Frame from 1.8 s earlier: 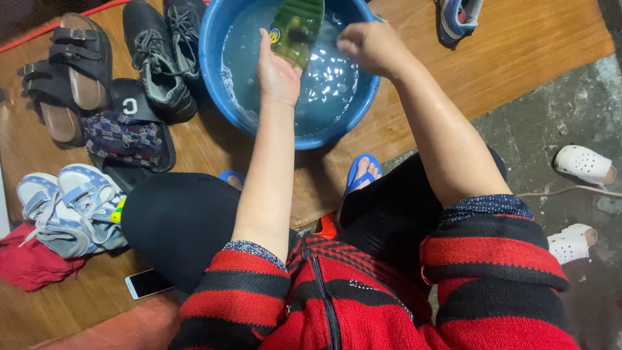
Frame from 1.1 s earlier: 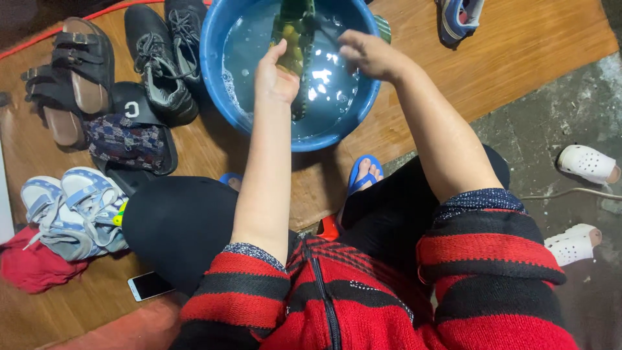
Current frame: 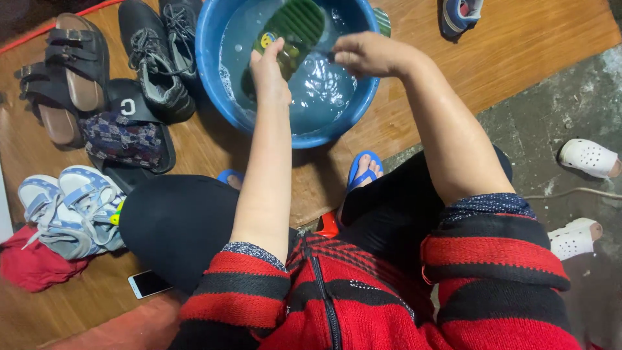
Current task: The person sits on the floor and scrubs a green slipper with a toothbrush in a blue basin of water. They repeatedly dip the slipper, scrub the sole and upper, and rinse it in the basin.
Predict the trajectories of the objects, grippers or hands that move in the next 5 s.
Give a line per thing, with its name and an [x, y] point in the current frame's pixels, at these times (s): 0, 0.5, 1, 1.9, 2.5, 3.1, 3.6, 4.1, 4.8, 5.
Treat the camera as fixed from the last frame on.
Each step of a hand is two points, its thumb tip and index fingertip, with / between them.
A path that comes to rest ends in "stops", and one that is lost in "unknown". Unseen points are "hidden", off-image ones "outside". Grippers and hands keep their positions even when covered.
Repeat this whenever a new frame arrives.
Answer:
green slipper with smiley badge: [286, 43] [303, 52] [306, 33] [298, 21] [310, 21] [305, 12] [303, 14] [309, 18] [281, 34] [264, 22]
dark toothbrush: [328, 54] [349, 23] [359, 10] [337, 43] [340, 51] [343, 46] [340, 46] [346, 44] [308, 65] [308, 79]
left hand: [281, 41]/[272, 43] [297, 48]/[293, 51] [279, 25]/[277, 23] [278, 40]/[293, 37] [278, 21]/[298, 33] [285, 119]/[283, 103] [275, 75]/[255, 56] [283, 33]/[310, 42] [262, 31]/[275, 25] outside
right hand: [335, 60]/[338, 60] [331, 38]/[356, 40] [337, 20]/[348, 29] [315, 57]/[312, 53] [325, 54]/[325, 49] [327, 52]/[327, 54] [325, 51]/[326, 54] [322, 57]/[323, 41] [299, 78]/[293, 80] [301, 75]/[295, 83]

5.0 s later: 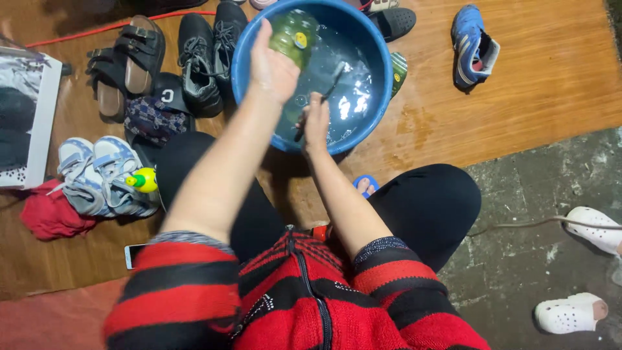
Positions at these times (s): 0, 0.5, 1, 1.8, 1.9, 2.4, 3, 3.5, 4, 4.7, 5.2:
green slipper with smiley badge: [290, 44] [266, 50] [260, 58] [266, 64] [266, 66] [266, 62] [259, 61] [257, 59] [255, 53] [250, 48] [253, 42]
dark toothbrush: [322, 99] [327, 107] [337, 91] [316, 78] [324, 83] [317, 81] [308, 77] [317, 83] [316, 80] [315, 75] [302, 83]
left hand: [269, 21]/[296, 24] [246, 23]/[254, 20] [261, 27]/[259, 38] [262, 27]/[255, 38] [263, 28]/[259, 34] [259, 24]/[255, 41] [251, 21]/[241, 36] [246, 18]/[235, 36] [242, 20]/[242, 34] [227, 17]/[242, 24] [221, 13]/[238, 13]
right hand: [316, 94]/[310, 101] [332, 120]/[331, 119] [328, 96]/[334, 81] [316, 89]/[315, 80] [325, 91]/[326, 83] [337, 115]/[335, 111] [313, 101]/[305, 76] [321, 101]/[315, 78] [343, 111]/[336, 105] [322, 90]/[318, 77] [306, 92]/[305, 83]

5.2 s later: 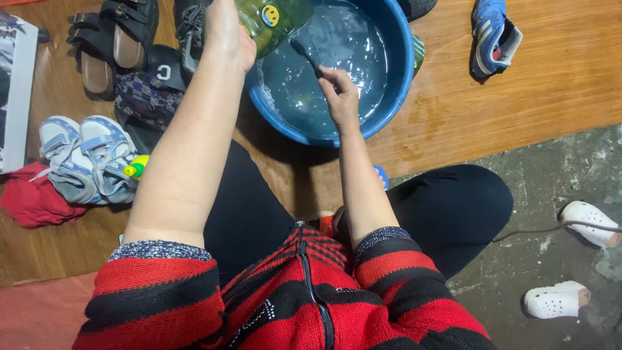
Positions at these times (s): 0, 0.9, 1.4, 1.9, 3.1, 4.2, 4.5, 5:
green slipper with smiley badge: [266, 17] [262, 20] [270, 16] [272, 14] [272, 32] [265, 24] [262, 27] [270, 30]
dark toothbrush: [316, 67] [319, 59] [312, 60] [309, 65] [330, 52] [299, 65] [326, 59] [309, 63]
left hand: outside outside outside outside outside/[247, 18] outside outside/[244, 2] outside/[249, 13]
right hand: [320, 78]/[320, 68] [322, 73]/[320, 62] [318, 71]/[318, 60] [315, 75]/[314, 64] [334, 61]/[332, 50] [308, 74]/[307, 62] [329, 76]/[329, 64] [315, 71]/[315, 59]

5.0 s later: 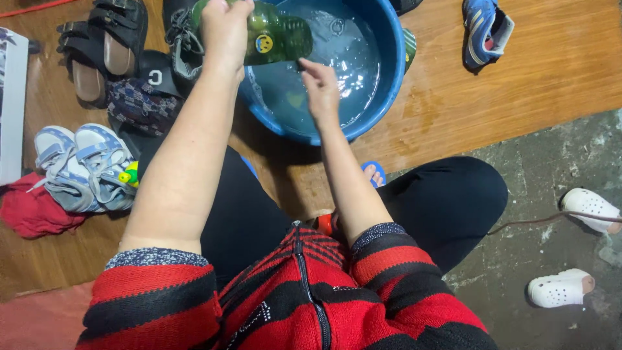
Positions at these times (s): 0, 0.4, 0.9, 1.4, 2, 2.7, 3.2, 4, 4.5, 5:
green slipper with smiley badge: [259, 35] [259, 35] [253, 29] [253, 29] [254, 39] [265, 39] [269, 41] [284, 27] [288, 40] [283, 32]
dark toothbrush: [299, 65] [304, 67] [290, 69] [298, 68] [320, 66] [324, 56] [327, 46] [335, 10] [331, 23] [320, 41]
left hand: [247, 4]/[236, 19] [248, 4]/[235, 20] outside/[231, 12] outside/[225, 15] [246, 3]/[233, 20] [268, 32]/[260, 38] [267, 41]/[273, 47] [294, 42]/[277, 33] [292, 43]/[278, 40] [284, 44]/[274, 32]
right hand: [306, 74]/[306, 62] [309, 76]/[307, 63] [299, 79]/[296, 67] [305, 79]/[304, 68] [322, 78]/[321, 67] [331, 107]/[326, 104] [344, 68]/[331, 47] [361, 12]/outside [346, 40]/[334, 27] [328, 63]/[326, 45]

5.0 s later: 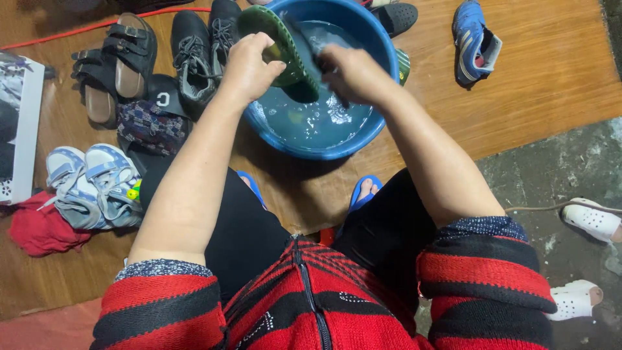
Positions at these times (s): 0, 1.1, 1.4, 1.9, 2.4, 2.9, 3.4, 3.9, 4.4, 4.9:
green slipper with smiley badge: [282, 52] [277, 49] [274, 41] [265, 36] [266, 50] [262, 49] [266, 43] [273, 38] [267, 34] [271, 31]
dark toothbrush: [317, 60] [307, 95] [331, 91] [323, 84] [315, 75] [307, 66] [301, 83] [302, 80] [311, 72] [317, 74]
left hand: [283, 64]/[273, 53] [287, 64]/[273, 59] [280, 59]/[264, 58] [272, 55]/[255, 57] [271, 68]/[256, 66] [269, 62]/[253, 61] [273, 57]/[255, 58] [280, 59]/[269, 55] [282, 53]/[266, 56] [282, 52]/[266, 51]
right hand: [325, 80]/[322, 64] [312, 100]/[308, 101] [333, 100]/[328, 103] [330, 98]/[320, 95] [357, 110]/[354, 112] [315, 90]/[304, 77] [305, 96]/[304, 65] [305, 98]/[304, 65] [316, 101]/[314, 70] [322, 102]/[321, 70]

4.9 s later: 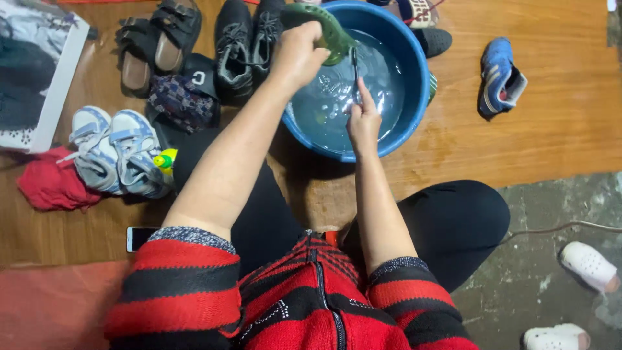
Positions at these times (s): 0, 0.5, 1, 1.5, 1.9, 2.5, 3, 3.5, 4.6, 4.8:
green slipper with smiley badge: [324, 31] [324, 39] [338, 59] [361, 62] [354, 63] [367, 54] [369, 49] [367, 64] [355, 73] [359, 74]
dark toothbrush: [357, 80] [362, 81] [365, 85] [385, 94] [384, 91] [389, 90] [374, 109] [414, 79] [402, 91] [401, 90]
left hand: [329, 52]/[316, 49] [325, 57]/[312, 54] [342, 77]/[335, 68] [311, 104]/[304, 109] [327, 136]/[317, 133] [346, 90]/[349, 89] [343, 54]/[358, 59] [340, 55]/[345, 57] [343, 60]/[342, 58] [348, 61]/[344, 60]
right hand: [356, 107]/[361, 77] [359, 98]/[367, 77] [357, 82]/[358, 86] [376, 87]/[373, 86] [375, 90]/[372, 87] [380, 83]/[377, 82] [373, 96]/[367, 95] [431, 95]/[419, 80] [423, 89]/[405, 89] [423, 95]/[404, 88]

